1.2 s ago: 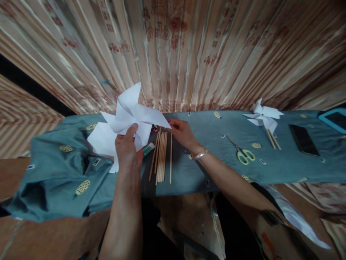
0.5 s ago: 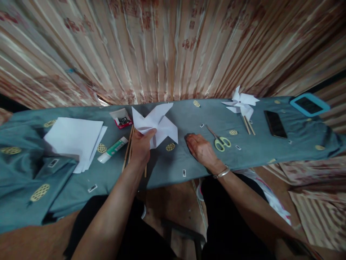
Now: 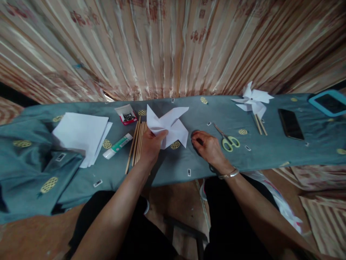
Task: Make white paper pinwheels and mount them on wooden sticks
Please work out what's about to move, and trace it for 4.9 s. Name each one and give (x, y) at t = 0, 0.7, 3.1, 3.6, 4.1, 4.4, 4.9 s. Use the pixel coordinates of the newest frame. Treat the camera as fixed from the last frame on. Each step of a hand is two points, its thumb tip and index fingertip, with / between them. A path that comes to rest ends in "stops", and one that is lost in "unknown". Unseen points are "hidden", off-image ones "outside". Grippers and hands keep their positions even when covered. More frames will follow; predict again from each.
white paper pinwheel: (166, 128) (179, 135) (178, 139) stops
metal thumbtack: hidden (186, 140) (180, 141) stops
left hand: (169, 131)/(164, 126) (181, 137)/(179, 133) (180, 142)/(180, 140) stops
right hand: (194, 140)/(190, 141) (189, 141)/(188, 142) (180, 141)/(181, 143) (180, 141)/(184, 133) (180, 141)/(194, 121) (180, 141)/(197, 120) (180, 141)/(199, 120)

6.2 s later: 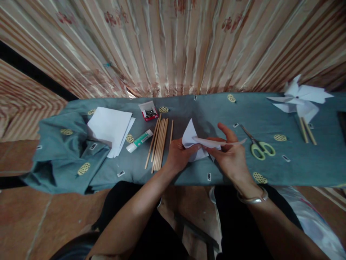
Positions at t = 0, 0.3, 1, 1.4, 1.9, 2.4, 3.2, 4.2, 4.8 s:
white paper pinwheel: (200, 143) (198, 142) (199, 142) (199, 143) (200, 141) (200, 142) (210, 141) (223, 162) (229, 163)
metal thumbtack: hidden hidden hidden hidden (202, 144) (201, 145) (213, 142) hidden hidden
left hand: (202, 146)/(200, 144) (201, 146)/(199, 143) (203, 146)/(199, 145) (203, 147)/(199, 145) (203, 146)/(200, 141) (203, 148)/(199, 144) (179, 132)/(180, 126) (203, 153)/(206, 151) (204, 155)/(210, 153)
right hand: (203, 146)/(216, 125) (203, 145)/(214, 126) (202, 147)/(209, 129) (202, 146)/(208, 132) (202, 144)/(208, 130) (201, 144)/(206, 132) (215, 143)/(222, 129) (234, 161)/(241, 138) (237, 166)/(252, 136)

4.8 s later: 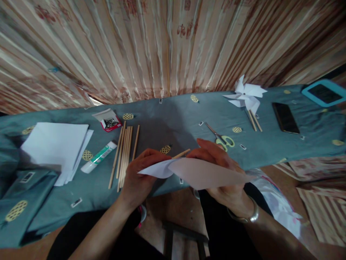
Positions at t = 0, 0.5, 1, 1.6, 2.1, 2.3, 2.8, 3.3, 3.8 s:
white paper pinwheel: (184, 170) (184, 170) (184, 167) (184, 167) (183, 161) (184, 162) (181, 176) stops
wooden stick: (172, 159) (173, 158) (174, 158) (177, 158) (174, 184) (173, 196) (171, 226) (178, 221) (181, 224)
left hand: (167, 164)/(172, 161) (166, 164)/(173, 162) (164, 166)/(171, 161) (167, 166)/(172, 164) (171, 171)/(174, 171) (175, 179)/(173, 186) (183, 205)/(182, 196) (187, 199)/(186, 199) (188, 203)/(188, 207)
right hand: (193, 171)/(198, 140) (195, 170)/(198, 141) (195, 163)/(196, 142) (195, 162)/(186, 151) (190, 157)/(185, 152) (190, 160)/(185, 155) (183, 172)/(180, 168) (184, 173)/(182, 170) (184, 172)/(183, 172)

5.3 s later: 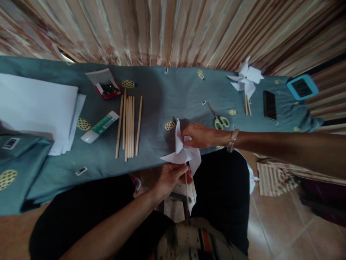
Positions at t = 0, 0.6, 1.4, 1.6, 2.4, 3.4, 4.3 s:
white paper pinwheel: (183, 147) (188, 140) (180, 93) (164, 83) (166, 76) (183, 86) (183, 85)
wooden stick: (187, 182) (186, 179) (181, 132) (174, 124) (175, 116) (181, 126) (181, 121)
metal thumbtack: hidden (189, 140) (180, 93) (164, 83) (166, 74) (183, 86) (183, 85)
left hand: (193, 166)/(190, 171) (195, 162)/(192, 168) (189, 118)/(184, 122) (179, 111)/(176, 114) (179, 119)/(174, 116) (186, 127)/(181, 125) (186, 125)/(180, 122)
right hand: (186, 145)/(185, 146) (186, 134)/(187, 133) (202, 111)/(192, 114) (182, 135)/(179, 140) (181, 127)/(179, 133) (197, 104)/(190, 109) (203, 102)/(202, 97)

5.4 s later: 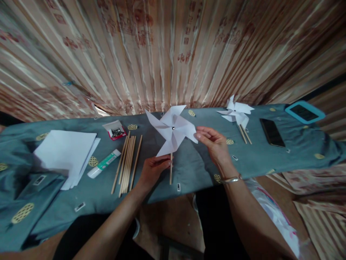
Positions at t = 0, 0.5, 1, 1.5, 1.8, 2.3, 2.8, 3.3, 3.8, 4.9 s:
wooden stick: (171, 157) (170, 155) (170, 156) (172, 158) (171, 156) (171, 156) (171, 158) (172, 159) (173, 158) (176, 163)
right hand: (196, 136)/(199, 129) (183, 146)/(186, 142) (179, 151)/(180, 152) (190, 138)/(193, 131) (189, 139)/(191, 133) (182, 145)/(184, 139) (173, 152)/(175, 146) (197, 137)/(200, 131) (192, 142)/(193, 135) (176, 157)/(178, 149)

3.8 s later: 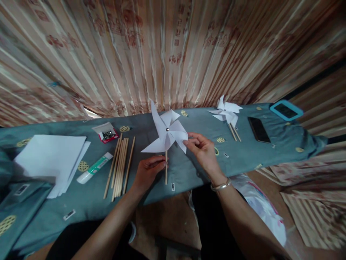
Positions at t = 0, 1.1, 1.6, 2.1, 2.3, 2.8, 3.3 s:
white paper pinwheel: (168, 130) (171, 130) (165, 127) (169, 131) (174, 128) (193, 117) hidden
wooden stick: (167, 158) (170, 163) (167, 158) (171, 169) (173, 162) (185, 153) hidden
metal thumbtack: (168, 129) (171, 130) (165, 127) (170, 131) (175, 128) (194, 117) hidden
left hand: (170, 162)/(167, 159) (174, 163)/(171, 160) (171, 163)/(168, 157) (173, 167)/(172, 162) (174, 165)/(173, 162) (182, 176)/(181, 173) (182, 177)/(180, 175)
right hand: (184, 142)/(186, 135) (169, 158)/(171, 150) (171, 158)/(168, 157) (167, 161)/(168, 161) (169, 158)/(173, 159) (182, 145)/(185, 147) unknown

